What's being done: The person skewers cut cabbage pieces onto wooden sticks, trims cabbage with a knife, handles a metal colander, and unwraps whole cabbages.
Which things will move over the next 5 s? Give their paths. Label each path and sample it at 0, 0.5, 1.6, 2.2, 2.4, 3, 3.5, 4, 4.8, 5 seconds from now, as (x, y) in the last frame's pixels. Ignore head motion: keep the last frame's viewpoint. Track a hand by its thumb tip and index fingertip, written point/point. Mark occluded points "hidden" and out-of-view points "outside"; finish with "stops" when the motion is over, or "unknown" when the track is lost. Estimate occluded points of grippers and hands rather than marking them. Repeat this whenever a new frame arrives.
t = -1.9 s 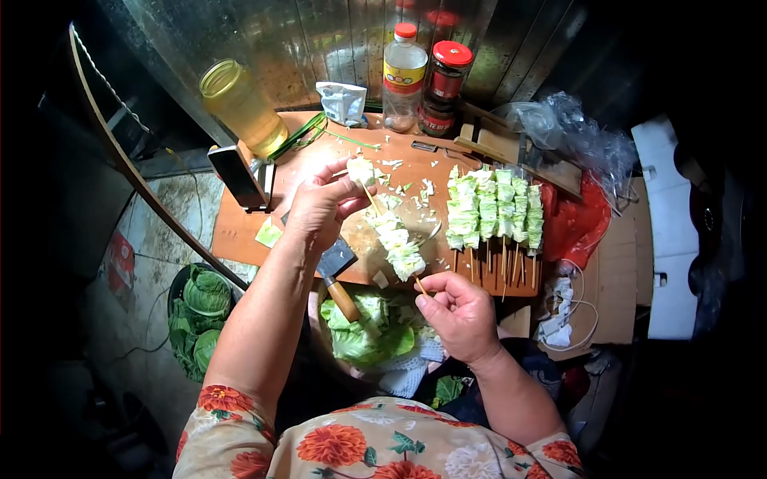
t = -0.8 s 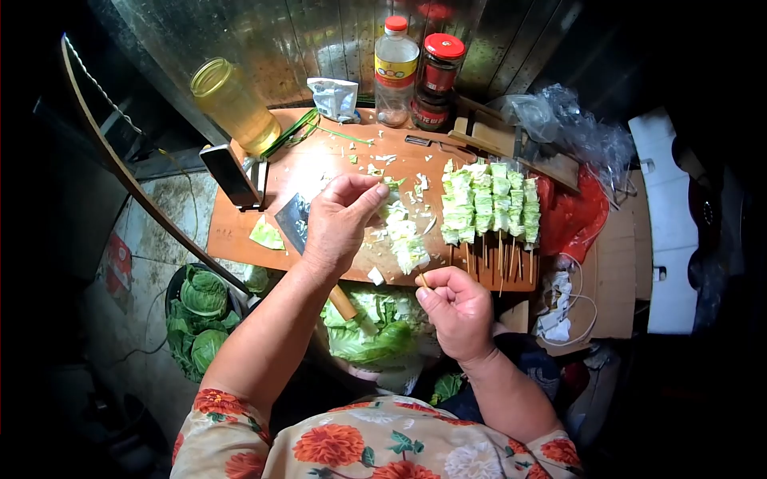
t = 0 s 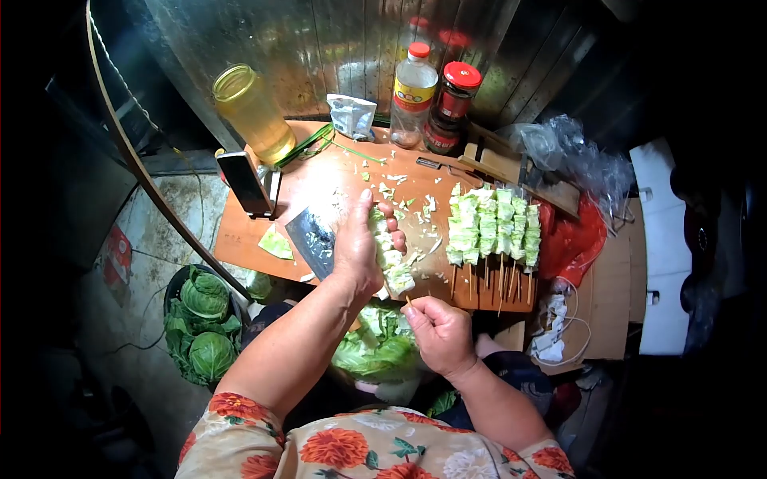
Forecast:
cabbage skewer: (391, 254) (403, 274) (438, 255) stops
metal colander: (201, 323) (201, 323) (201, 323) (201, 323) (201, 323) (201, 323) (201, 323) (201, 326) (210, 324) (218, 339)
round green cabbage: (211, 354) (211, 354) (211, 354) (211, 354) (211, 354) (208, 360) (244, 390) (251, 392) stops
large leafy cabbage: (205, 295) (205, 295) (205, 295) (205, 295) (205, 295) (205, 295) (205, 295) (205, 295) (209, 299) (219, 316)
small leafy cabbage: (179, 333) (179, 333) (179, 333) (179, 333) (179, 333) (179, 333) (179, 333) (179, 333) (180, 332) (188, 349)
left hand: (368, 191)/(385, 210) (382, 213)/(400, 233) (386, 324)/(394, 301) (191, 346)/(189, 337) (227, 392)/(224, 386) (203, 355)/(178, 339) (270, 426)/(248, 410) (231, 365)/(221, 354) (240, 352)/(239, 352) (251, 371)/(250, 370)
right hand: (411, 308)/(410, 311) (414, 308)/(413, 312) (443, 305)/(449, 292) (398, 348)/(396, 329) (393, 357)/(391, 340) (385, 399)/(384, 382) (390, 400)/(391, 385) (392, 400)/(392, 385) (405, 404)/(408, 391) (398, 399)/(399, 386)

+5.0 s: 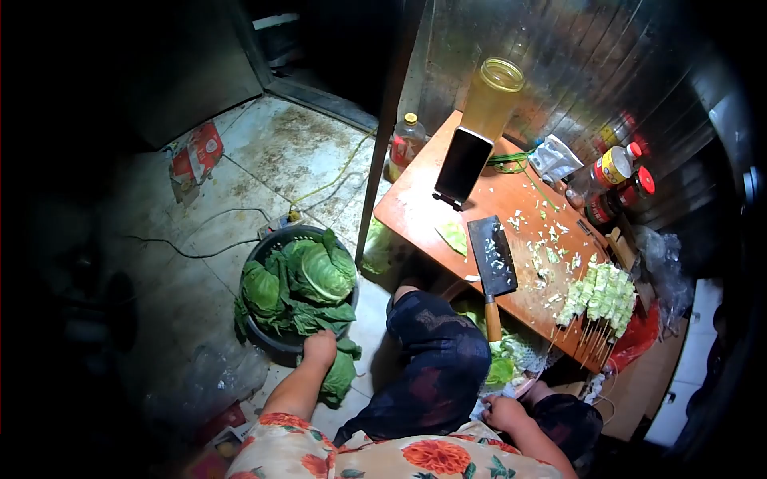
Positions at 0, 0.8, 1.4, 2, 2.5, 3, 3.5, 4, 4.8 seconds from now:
metal colander: (298, 291) (307, 379) (309, 350) (294, 348) (295, 301) (500, 349) (504, 349) (661, 325) (628, 380)
large leafy cabbage: (321, 271) (365, 352) (348, 283) (348, 283) hidden hidden hidden hidden hidden
small leafy cabbage: (261, 287) (274, 351) hidden hidden hidden hidden hidden hidden hidden
pale green cabbage: hidden (327, 383) (345, 326) (351, 333) hidden hidden hidden hidden hidden
left hand: (327, 339)/(325, 338) (301, 407)/(303, 402) (312, 328)/(310, 326) (291, 329)/(287, 326) (208, 371)/(206, 379) (453, 463)/(459, 478) (485, 473)/outside (465, 411)/(503, 388) (483, 376)/(493, 357)
right hand: (484, 415)/(485, 403) (490, 416)/(491, 401) (490, 416)/(490, 403) (488, 415)/(489, 401) (493, 411)/(494, 395) (574, 427)/(552, 432) (556, 435)/(542, 430) (632, 430)/(629, 431) (602, 415)/(601, 413)

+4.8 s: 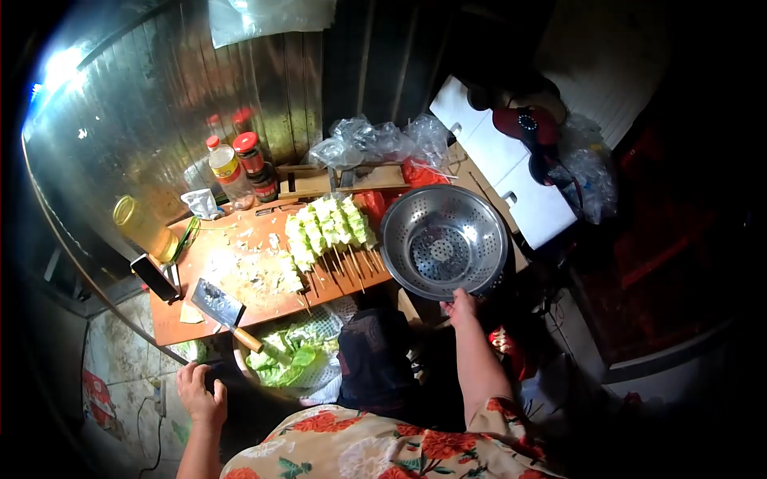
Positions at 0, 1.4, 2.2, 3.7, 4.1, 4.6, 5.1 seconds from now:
metal colander: (443, 242) (435, 228) (433, 229) (428, 222) (426, 221) (430, 223) (433, 211)
left hand: (216, 385)/(206, 371) (214, 386)/(205, 373) (211, 389)/(201, 376) (220, 382)/(211, 368) (214, 382)/(205, 369) (217, 383)/(207, 369) (230, 378)/(218, 360)
right hand: (454, 288)/(452, 287) (442, 281)/(441, 263) (437, 286)/(430, 282) (422, 274)/(418, 271) (419, 283)/(413, 267) (440, 281)/(440, 288) (449, 265)/(445, 272)

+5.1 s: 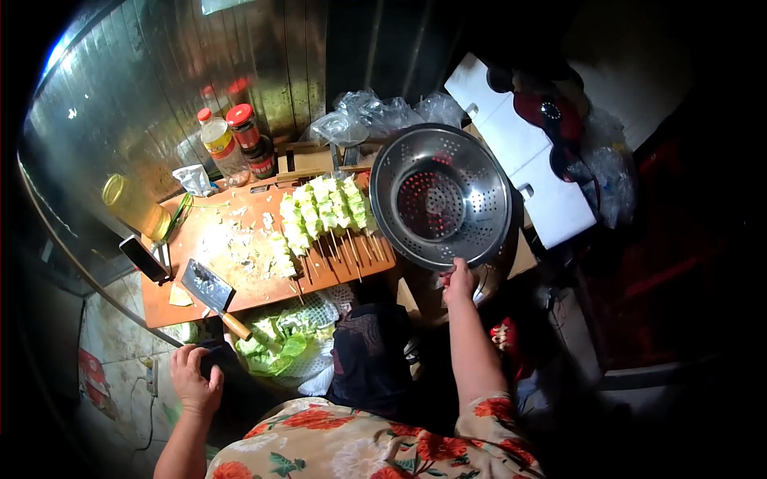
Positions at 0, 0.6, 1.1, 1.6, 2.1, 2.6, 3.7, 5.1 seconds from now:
metal colander: (441, 198) (213, 215) (150, 246) (150, 266) (200, 229) (398, 188) (449, 210) (450, 210)
wooden vegetable slicer: (332, 159) (332, 159) (332, 159) (356, 154) (458, 206) (468, 266) hidden hidden
left hand: (214, 371)/(202, 353) (188, 328)/(196, 326) (169, 350)/(177, 336) (165, 374)/(170, 363) (179, 341)/(190, 335) (317, 245)/(331, 245) (395, 239)/(397, 240) (188, 363)/(185, 348)
right hand: (455, 258)/(450, 265) (313, 270)/(310, 273) (404, 169)/(404, 171) (408, 155)/(404, 159) (499, 256)/(490, 251) (449, 283)/(452, 279) (487, 280)/(461, 274) (451, 279)/(473, 261)

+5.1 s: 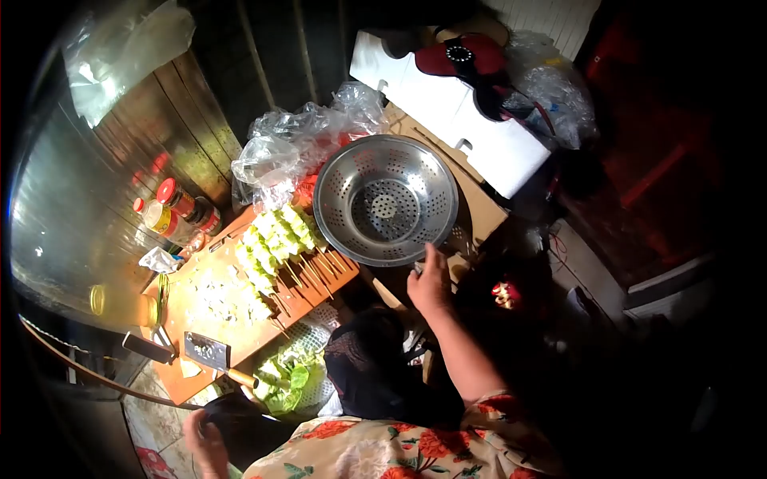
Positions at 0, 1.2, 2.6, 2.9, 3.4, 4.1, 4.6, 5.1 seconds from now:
round green cabbage: hidden hidden hidden hidden outside outside outside (320, 478)
left hand: (207, 426)/(200, 414) (218, 431)/(215, 424) (216, 434)/(211, 432) (213, 433)/(208, 431) (226, 471)/(222, 468) outside outside outside
right hand: (415, 266)/(430, 242) (397, 263)/(393, 261) (285, 340)/(281, 336) (271, 352)/(272, 348) (285, 373)/(283, 365) (310, 368)/(309, 363) stops

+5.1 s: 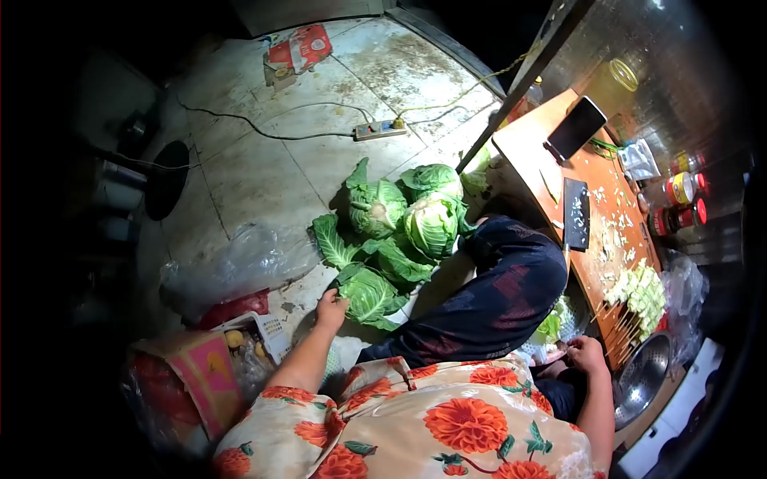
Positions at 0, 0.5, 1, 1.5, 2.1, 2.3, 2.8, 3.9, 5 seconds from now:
round green cabbage: (367, 296) (349, 236) stops
pile of loose cabbage leaves: (551, 325) (551, 325) (552, 299) (573, 287) (591, 236) (600, 235) (579, 241) hidden (535, 301)
left hand: (347, 302)/(338, 293) (360, 281)/(348, 260) (614, 246)/(623, 220) (637, 249)/(647, 243) (640, 246)/(646, 239) (640, 250)/(647, 244) (638, 249)/(646, 243) (629, 252)/(633, 248) (628, 254)/(629, 249)
right hand: (568, 349)/(569, 346) (565, 340)/(572, 327) (522, 344)/(532, 317) (546, 297)/(550, 289) (557, 288)/(563, 283) (512, 317)/(513, 309) (554, 285)/(557, 276) (528, 308)/(527, 303) (553, 326)/(569, 315)

